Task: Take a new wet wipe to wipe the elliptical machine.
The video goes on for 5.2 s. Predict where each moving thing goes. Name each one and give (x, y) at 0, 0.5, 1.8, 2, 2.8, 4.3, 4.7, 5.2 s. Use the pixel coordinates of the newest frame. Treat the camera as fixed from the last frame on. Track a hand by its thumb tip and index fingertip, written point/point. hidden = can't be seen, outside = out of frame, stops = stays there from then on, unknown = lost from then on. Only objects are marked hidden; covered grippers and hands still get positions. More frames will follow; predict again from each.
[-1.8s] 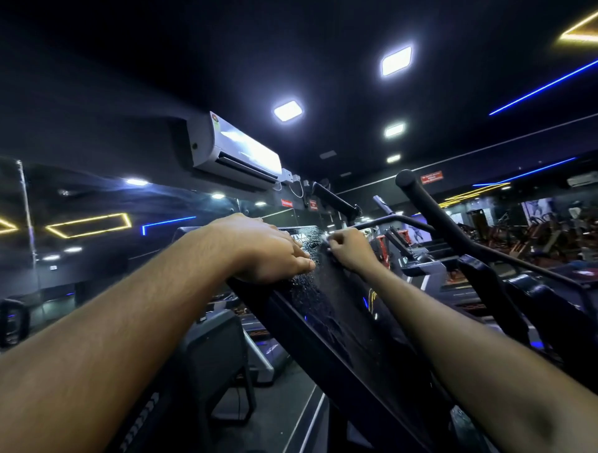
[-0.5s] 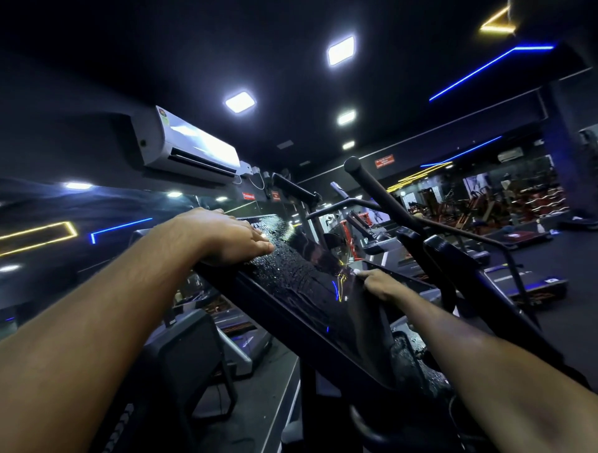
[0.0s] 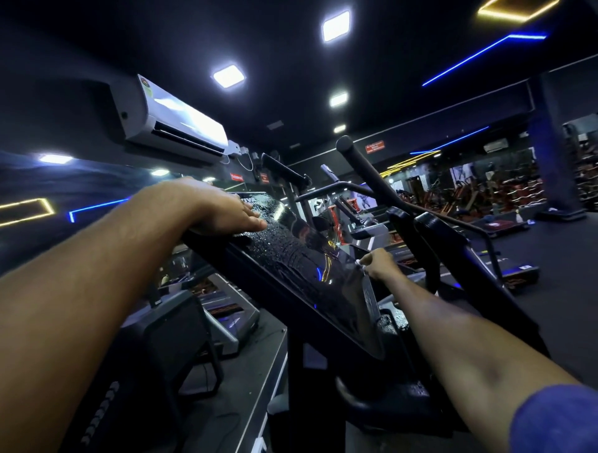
crumpled white wet wipe: (359, 263) (347, 258) (359, 306) (360, 313) (327, 269) (294, 248) (286, 228) (270, 219)
left hand: (265, 223)/(259, 218) (265, 223)/(258, 215) (263, 219)/(260, 204) (259, 226)/(258, 212) (265, 225)/(261, 212) (258, 214)/(256, 216) (249, 211)/(237, 222) (231, 197)/(228, 214)
right hand: (365, 272)/(362, 269) (348, 263)/(350, 263) (353, 302)/(359, 308) (351, 307)/(359, 313) (329, 272)/(327, 271) (298, 249)/(293, 247) (289, 230)/(286, 232) (274, 220)/(269, 219)

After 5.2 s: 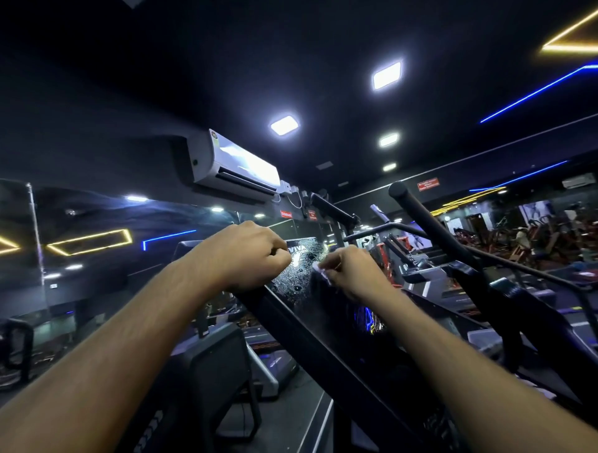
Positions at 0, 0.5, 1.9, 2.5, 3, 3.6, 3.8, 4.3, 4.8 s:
crumpled white wet wipe: (320, 269) (303, 273) (271, 245) (307, 319) (278, 258) (322, 287) (297, 290) (445, 438) (386, 331)
left hand: (283, 252)/(279, 265) (265, 247)/(268, 263) (222, 254)/(247, 242) (224, 254)/(243, 238) (242, 261)/(245, 229) (296, 260)/(309, 245) (292, 259)/(305, 238) (310, 274)/(320, 255) (307, 279)/(313, 267)
right hand: (323, 271)/(318, 268) (311, 281)/(302, 276) (281, 249)/(268, 240) (312, 317)/(307, 314) (292, 264)/(277, 257) (322, 289)/(318, 283) (312, 300)/(299, 295) (458, 447)/(447, 451) (394, 334)/(383, 326)

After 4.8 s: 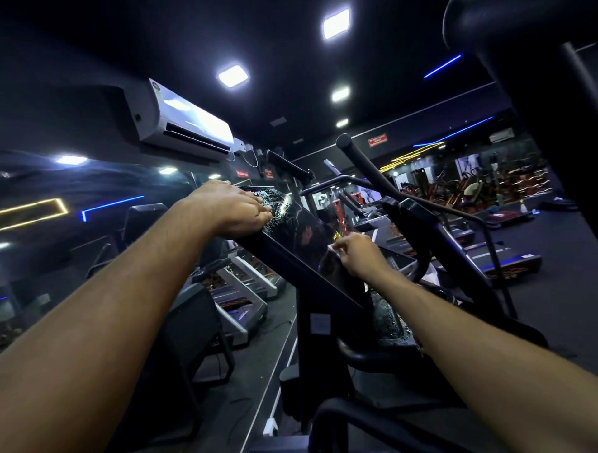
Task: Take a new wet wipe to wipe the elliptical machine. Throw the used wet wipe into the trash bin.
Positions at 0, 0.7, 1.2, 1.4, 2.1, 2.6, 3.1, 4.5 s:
crumpled white wet wipe: (333, 249) (346, 267) (379, 371) outside outside hidden hidden hidden
left hand: (271, 210)/(275, 204) (272, 207)/(273, 203) (277, 236)/(285, 210) (292, 403)/(295, 358) outside outside unknown
right hand: (338, 250)/(330, 247) (353, 270)/(346, 270) (375, 357)/(370, 367) outside outside unknown

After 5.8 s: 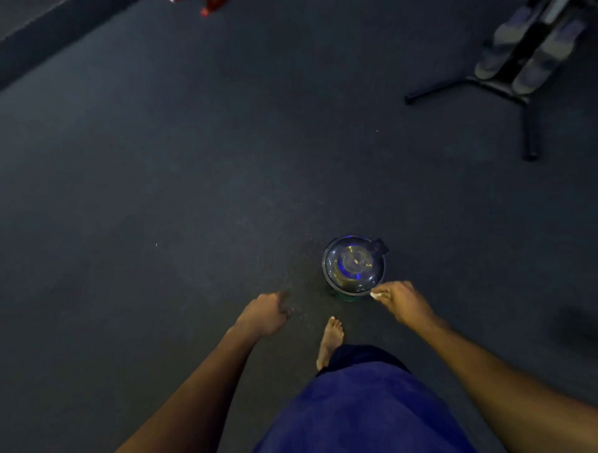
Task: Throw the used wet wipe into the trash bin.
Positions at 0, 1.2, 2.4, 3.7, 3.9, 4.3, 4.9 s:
crumpled white wet wipe: (377, 295) (346, 284) (335, 295) (342, 296) (343, 286) hidden hidden
round black trash bin lid: (354, 264) (354, 264) (354, 264) (358, 260) (360, 257) (362, 255) (368, 253)
left hand: (289, 309)/(287, 294) (278, 216)/(281, 213) (312, 263)/(313, 258) (328, 251)/(331, 248) (328, 246)/(334, 243) (331, 245)/(336, 242) (365, 256)/(369, 255)
right hand: (377, 300)/(373, 294) (343, 284)/(344, 282) (336, 299)/(335, 296) (343, 294)/(346, 295) (346, 286)/(349, 287) (349, 298)/(351, 298) (379, 308)/(385, 306)

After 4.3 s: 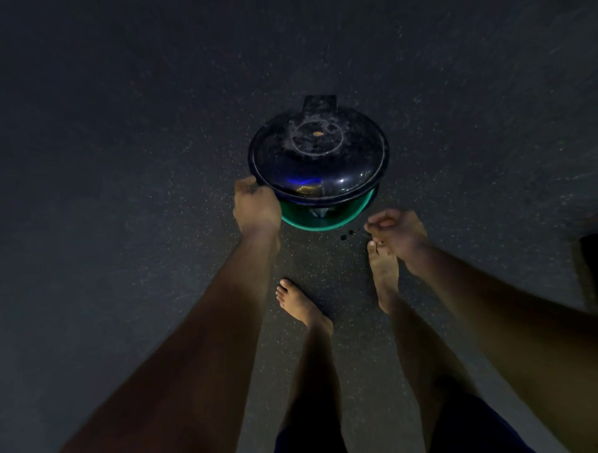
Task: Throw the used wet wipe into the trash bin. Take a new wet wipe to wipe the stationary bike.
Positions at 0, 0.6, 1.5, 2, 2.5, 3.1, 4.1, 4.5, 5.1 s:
round black trash bin lid: (319, 152) (409, 142) hidden hidden hidden hidden hidden hidden hidden
left hand: (263, 195)/(262, 180) (412, 164)/(410, 144) unknown
right hand: (369, 228)/(371, 223) outside unknown

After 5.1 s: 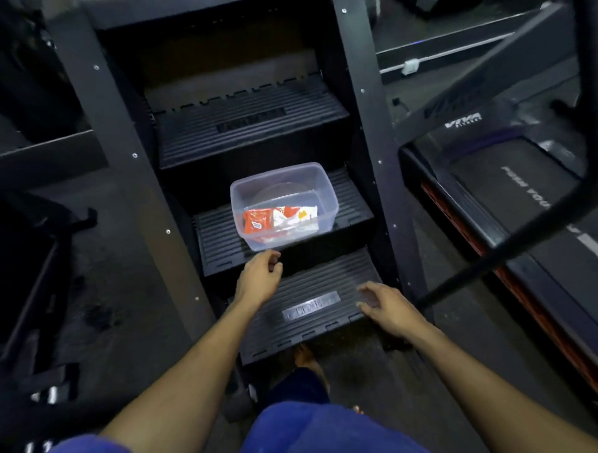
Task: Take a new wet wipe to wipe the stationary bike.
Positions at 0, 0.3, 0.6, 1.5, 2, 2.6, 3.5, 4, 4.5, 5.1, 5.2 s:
white wet wipe sheet: hidden hidden hidden (291, 212) (305, 186) (306, 175) (308, 227) (313, 288) outside outside outside
left hand: (278, 268)/(278, 258) (270, 219)/(272, 213) (270, 209)/(272, 204) (271, 212)/(271, 208) (292, 185)/(278, 170) (294, 175)/(292, 184) (301, 234)/(293, 218) (305, 301)/(300, 279) outside outside outside
right hand: (357, 307)/(357, 295) (328, 238)/(326, 231) (308, 202)/(304, 201) (280, 202)/(283, 201) (299, 172)/(300, 173) (312, 159)/(316, 159) (309, 211)/(311, 211) (306, 277)/(301, 273) outside outside outside

